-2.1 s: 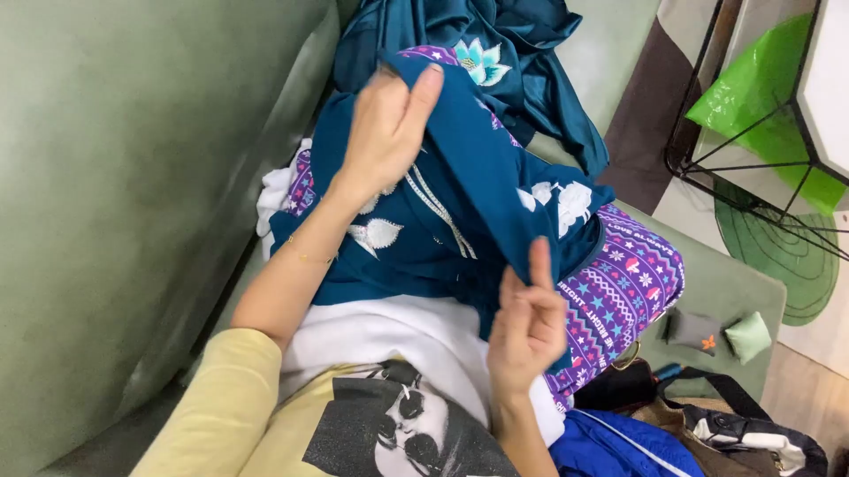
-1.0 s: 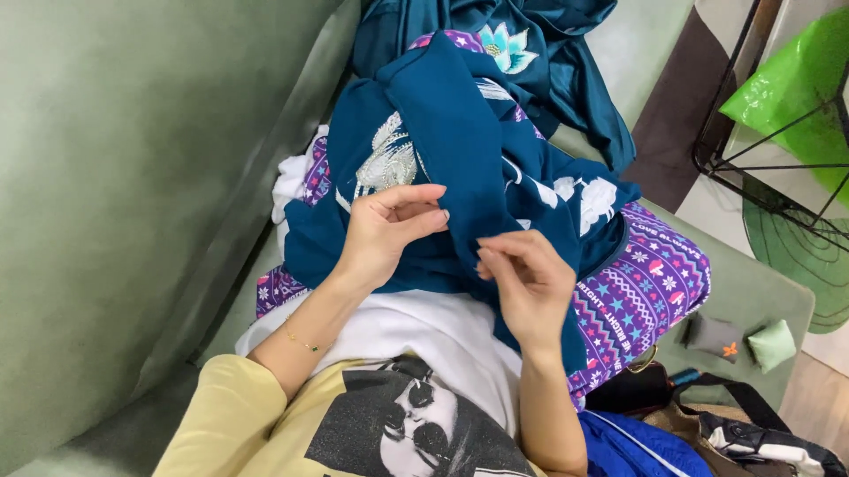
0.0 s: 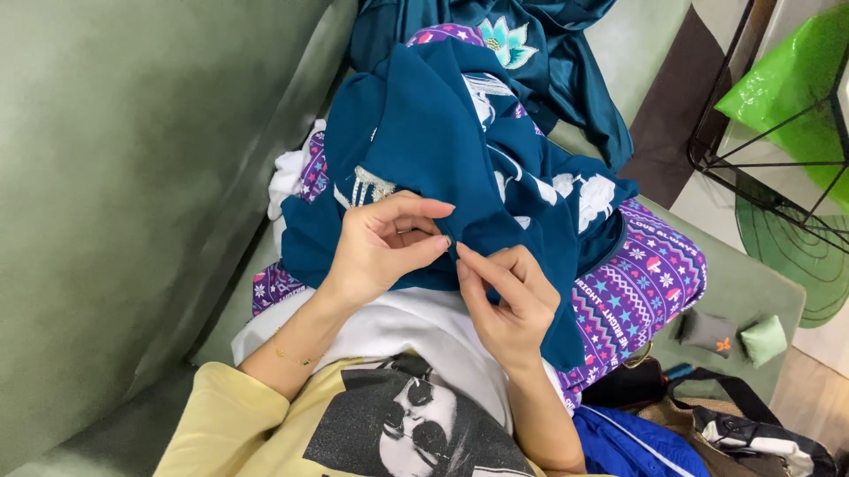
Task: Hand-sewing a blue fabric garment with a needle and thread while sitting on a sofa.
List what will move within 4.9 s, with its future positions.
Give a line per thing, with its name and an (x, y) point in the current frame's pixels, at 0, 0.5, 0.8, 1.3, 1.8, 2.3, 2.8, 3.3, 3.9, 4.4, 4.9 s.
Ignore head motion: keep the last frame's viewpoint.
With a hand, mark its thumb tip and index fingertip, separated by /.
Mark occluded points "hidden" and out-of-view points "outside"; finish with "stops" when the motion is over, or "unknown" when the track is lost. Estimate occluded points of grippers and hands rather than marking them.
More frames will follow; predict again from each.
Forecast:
sewing needle with thread: (455, 245) (450, 252) (448, 253) (447, 261) (450, 267) (452, 258) (451, 261) (450, 271) (454, 277) (456, 263) (450, 260)
left hand: (449, 247)/(452, 207) (447, 255)/(450, 214) (443, 254)/(446, 215) (442, 263)/(443, 218) (445, 271)/(447, 221) (437, 251)/(439, 214) (444, 261)/(443, 221) (442, 272)/(444, 228) (444, 280)/(445, 232) (447, 270)/(449, 223) (435, 260)/(436, 220)
right hand: (467, 259)/(462, 248) (466, 262)/(461, 257) (461, 267)/(455, 258) (460, 270)/(456, 266) (454, 270)/(457, 269) (460, 266)/(459, 262) (475, 263)/(464, 267) (466, 269)/(460, 274) (455, 276)/(462, 281) (452, 270)/(460, 267) (456, 271)/(459, 268)

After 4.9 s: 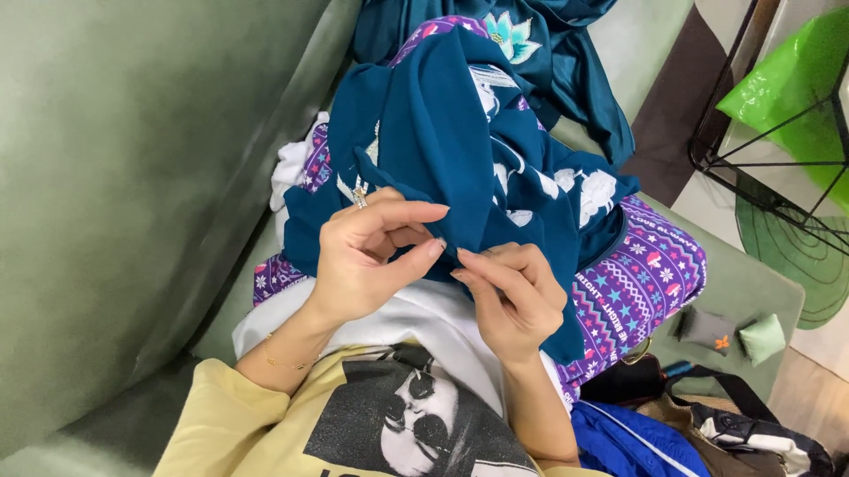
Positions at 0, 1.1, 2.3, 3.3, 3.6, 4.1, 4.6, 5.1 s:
sewing needle with thread: (455, 250) (455, 263) (455, 255) (451, 259) (453, 264) (455, 259) (467, 261) (463, 232)
left hand: (440, 250)/(442, 210) (439, 267)/(441, 221) (440, 260)/(439, 217) (433, 259)/(434, 221) (438, 264)/(439, 222) (439, 264)/(442, 230) (461, 263)/(459, 221) (449, 221)/(445, 190)
right hand: (460, 261)/(464, 258) (459, 271)/(465, 272) (470, 257)/(461, 259) (463, 262)/(458, 265) (468, 263)/(461, 270) (463, 259)/(462, 262) (472, 253)/(483, 274) (467, 227)/(471, 229)

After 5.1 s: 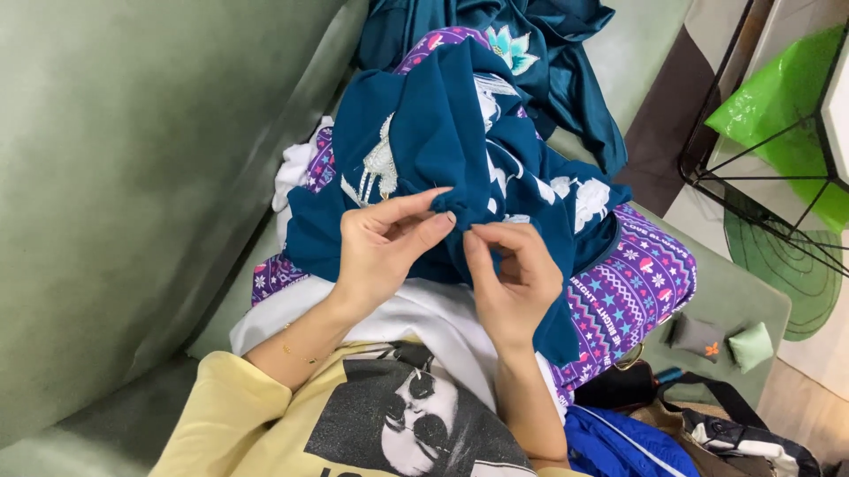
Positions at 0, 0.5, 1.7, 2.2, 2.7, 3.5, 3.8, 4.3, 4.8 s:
teal garment with white embroidery: (455, 175) (453, 180) (461, 201) (460, 191) (460, 194) (464, 196) (460, 195) (446, 191) (437, 188)
sewing needle with thread: (466, 229) (469, 236) (646, 172) hidden hidden hidden (505, 280) (453, 265) (401, 225)
left hand: (452, 220)/(448, 190) (462, 231)/(458, 205) (447, 244)/(458, 188) (445, 250)/(455, 207) (439, 251)/(448, 207) (424, 205)/(420, 212) (466, 236)/(480, 255) (378, 191)/(318, 163) (388, 227)/(375, 178)
right hand: (470, 225)/(474, 227) (474, 234)/(483, 247) (644, 172)/(639, 192) outside outside (829, 199)/(771, 222) (510, 272)/(506, 286) (464, 262)/(465, 265) (414, 240)/(410, 226)

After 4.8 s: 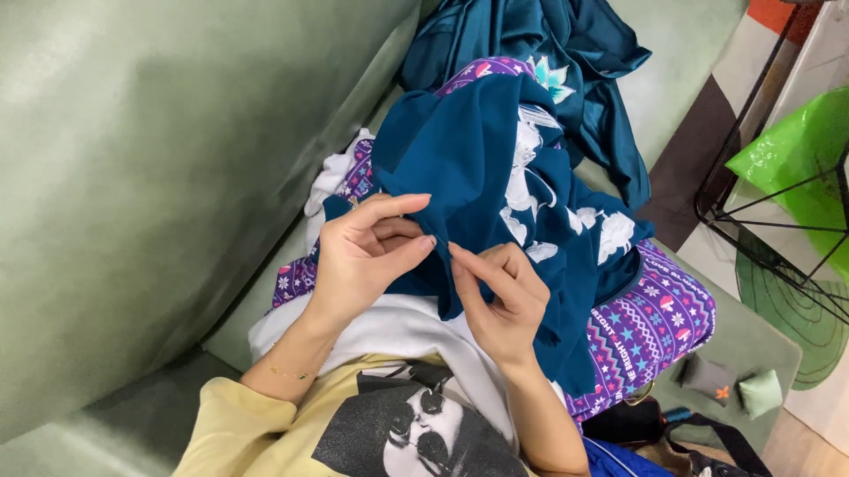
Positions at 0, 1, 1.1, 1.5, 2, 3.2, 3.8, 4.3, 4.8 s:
sewing needle with thread: (446, 244) (447, 260) (447, 262) (448, 269) (456, 271) (453, 277) stops
left hand: (433, 244)/(425, 196) (440, 261)/(440, 221) (441, 264)/(441, 220) (442, 267)/(441, 223) (448, 274)/(447, 215) (443, 278)/(444, 225) (439, 278)/(439, 234) (439, 274)/(437, 238) (444, 281)/(444, 240)
right hand: (455, 259)/(455, 246) (459, 273)/(456, 267) (463, 273)/(457, 268) (450, 280)/(456, 272) (454, 277)/(462, 271) (473, 284)/(463, 285) (466, 290)/(465, 286) (470, 286)/(465, 288) (464, 290)/(462, 292)

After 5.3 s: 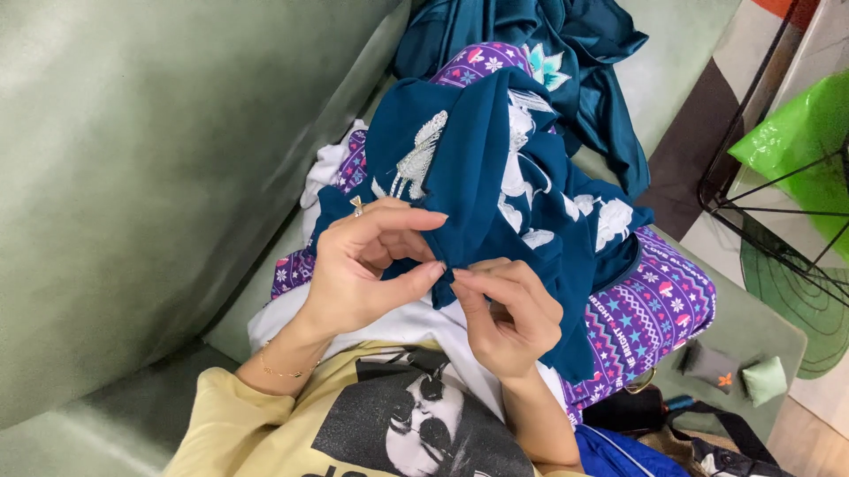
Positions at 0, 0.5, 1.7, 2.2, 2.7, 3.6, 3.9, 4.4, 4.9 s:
sewing needle with thread: (450, 269) (449, 265) (452, 278) (453, 264) (451, 256) (449, 260) (450, 262) (457, 259) (457, 240)
left hand: (439, 272)/(440, 218) (430, 261)/(429, 226) (441, 280)/(440, 234) (439, 260)/(443, 235) (436, 249)/(437, 231) (438, 262)/(438, 233) (444, 265)/(443, 232) (452, 258)/(454, 236) (446, 225)/(441, 204)
right hand: (458, 273)/(457, 275) (466, 272)/(460, 273) (463, 270)/(460, 285) (455, 271)/(463, 270) (463, 257)/(462, 264) (461, 262)/(458, 268) (458, 259)/(458, 264) (461, 254)/(461, 263) (461, 247)/(470, 229)

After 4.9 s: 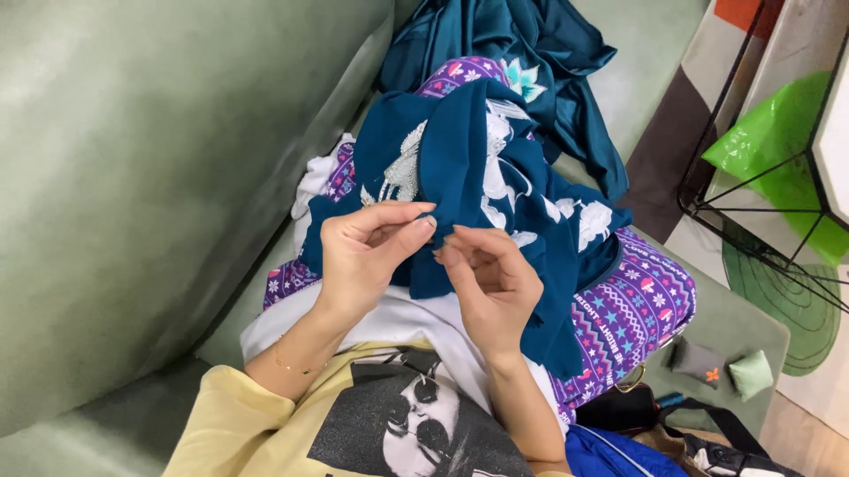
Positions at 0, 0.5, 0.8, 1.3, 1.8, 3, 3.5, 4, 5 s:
teal garment with white embroidery: (464, 205) (470, 206) (471, 205) (472, 199) (484, 204) (475, 214) (471, 213) (464, 214) (496, 212)
sewing needle with thread: (442, 238) (448, 241) (456, 240) (476, 223) (630, 148) (607, 135) (573, 137) (604, 124) (783, 408)
left hand: (431, 225)/(425, 207) (433, 231)/(429, 214) (444, 235)/(438, 217) (464, 235)/(469, 217) (454, 248)/(462, 211) (459, 234)/(475, 231) (442, 220)/(454, 223) (413, 186)/(430, 230) (408, 181)/(414, 208)
right hand: (446, 246)/(453, 227) (450, 249)/(463, 234) (456, 242)/(471, 232) (486, 226)/(494, 217) (644, 141)/(632, 166) (616, 135)/(611, 133) (575, 140)/(579, 132) (609, 123)/(609, 119) (787, 423)/(779, 405)

